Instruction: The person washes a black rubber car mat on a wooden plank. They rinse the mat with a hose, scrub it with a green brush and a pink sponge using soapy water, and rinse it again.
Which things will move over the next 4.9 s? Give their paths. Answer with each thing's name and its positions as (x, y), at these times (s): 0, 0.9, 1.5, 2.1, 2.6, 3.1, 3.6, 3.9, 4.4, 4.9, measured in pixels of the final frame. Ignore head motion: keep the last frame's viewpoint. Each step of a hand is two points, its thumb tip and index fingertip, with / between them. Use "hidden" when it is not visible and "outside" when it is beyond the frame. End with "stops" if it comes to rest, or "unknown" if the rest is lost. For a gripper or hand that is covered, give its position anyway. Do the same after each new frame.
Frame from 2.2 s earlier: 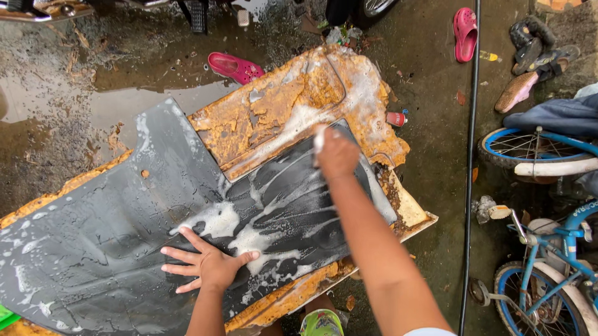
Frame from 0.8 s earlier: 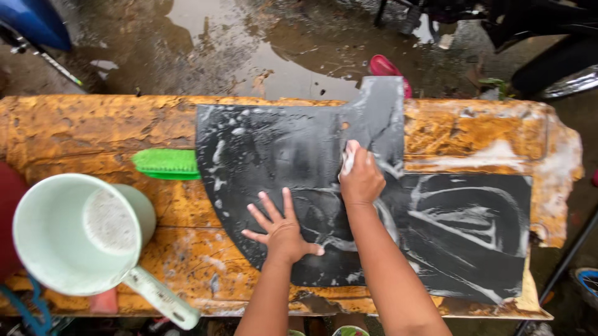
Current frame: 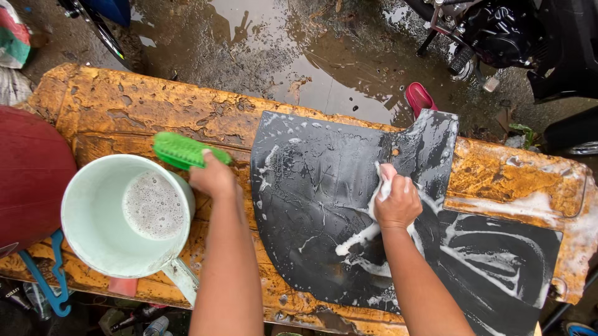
pink sponge: (386, 180) (313, 169) (265, 125) (430, 135) (442, 128) (360, 174) (404, 264) (389, 248) (401, 270) (326, 271)
left hand: (204, 149)/(210, 152) (312, 241)/(268, 183) (312, 246)/(275, 179) (315, 243)/(276, 178) (318, 243)/(277, 179) (318, 243)/(275, 179) (316, 231)/(268, 181) (322, 287)/(267, 244) (315, 294)/(272, 243) (315, 298)/(271, 243)
right hand: (386, 175)/(392, 183) (319, 175)/(322, 162) (266, 134)/(268, 124) (422, 146)/(439, 134) (441, 142)/(441, 135) (364, 182)/(369, 175) (398, 257)/(406, 258) (379, 251)/(392, 243) (390, 273)/(403, 273) (328, 270)/(328, 266)

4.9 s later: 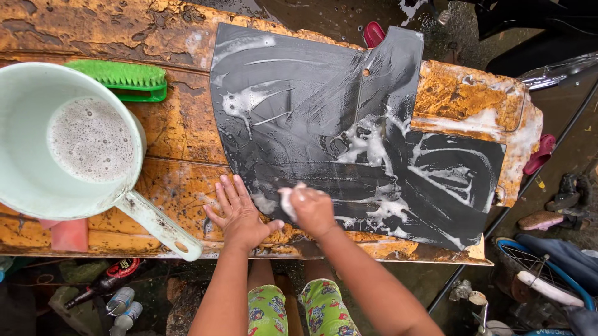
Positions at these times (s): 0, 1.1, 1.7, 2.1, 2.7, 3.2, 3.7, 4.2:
pink sponge: (290, 201) (317, 195) (88, 124) (62, 150) (296, 186) (278, 181) (260, 159) (250, 167)
left hand: (280, 227)/(231, 178) (286, 226)/(235, 177) (283, 205)/(257, 171) (286, 216)/(248, 166) (289, 216)/(239, 165) (292, 218)/(241, 165) (292, 219)/(240, 166) (294, 219)/(236, 170)
right hand: (291, 200)/(292, 195) (325, 201)/(315, 196) (111, 145)/(90, 135) (81, 170)/(72, 142) (312, 195)/(301, 186) (297, 187)/(286, 178) (281, 162)/(266, 157) (262, 175)/(246, 168)

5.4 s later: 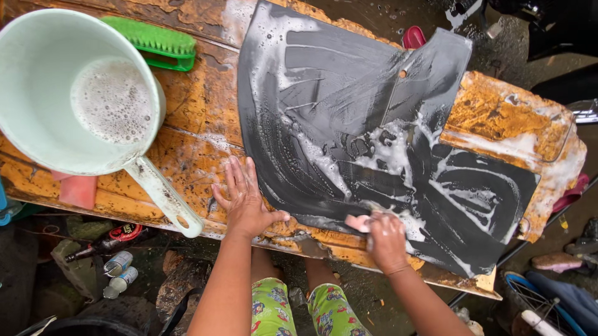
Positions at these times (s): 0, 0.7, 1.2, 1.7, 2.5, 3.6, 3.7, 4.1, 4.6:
pink sponge: (363, 223) (397, 242) (336, 175) (296, 161) (305, 188) (111, 127) stops
left hand: (289, 219)/(247, 158) (288, 221)/(243, 158) (290, 222)/(244, 159) (289, 221)/(245, 159) (281, 200)/(241, 165) (203, 256)/(197, 243) (201, 276)/(198, 282) outside outside
right hand: (370, 230)/(366, 219) (398, 244)/(404, 236) (351, 186)/(348, 180) (299, 176)/(305, 168) (307, 200)/(314, 191) (258, 257)/(259, 249) (263, 285)/(261, 275) outside outside

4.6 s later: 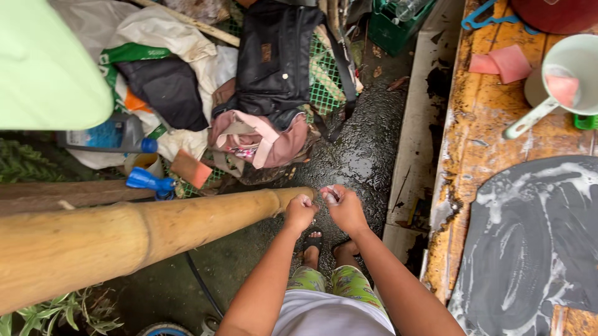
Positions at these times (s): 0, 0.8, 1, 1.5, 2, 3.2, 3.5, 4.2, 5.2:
black hose with blue nozzle: (151, 182) (151, 182) (151, 182) (151, 182) (160, 175) (197, 192) (236, 246) (358, 260) (390, 300)
left hand: (318, 208)/(310, 208) (252, 266)/(253, 260) (237, 276)/(237, 269) (170, 259)/(151, 240) (131, 216)/(129, 193) (146, 239)/(154, 217) (180, 301)/(182, 279) (364, 308)/(343, 284) outside/(411, 319)
right hand: (327, 194)/(323, 191) (288, 265)/(288, 260) (273, 292)/(274, 286) (203, 315)/(205, 307) (208, 306)/(211, 296) (210, 299)/(213, 290) (239, 288)/(239, 283) (391, 275)/(386, 269) (427, 311)/(421, 308)

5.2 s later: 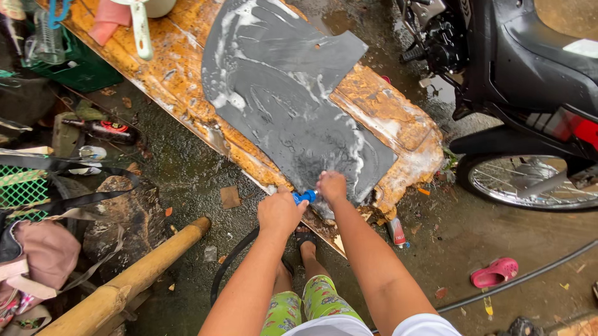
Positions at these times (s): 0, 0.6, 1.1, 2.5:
black hose with blue nozzle: (303, 197) (332, 210) (292, 232) (282, 216)
left hand: (305, 203)/(281, 197) (335, 221)/(314, 210) (295, 241)/(275, 233) (288, 159)/(282, 163)
right hand: (322, 173)/(318, 176) (354, 185)/(358, 174) (307, 207)/(310, 202) (263, 192)/(271, 198)

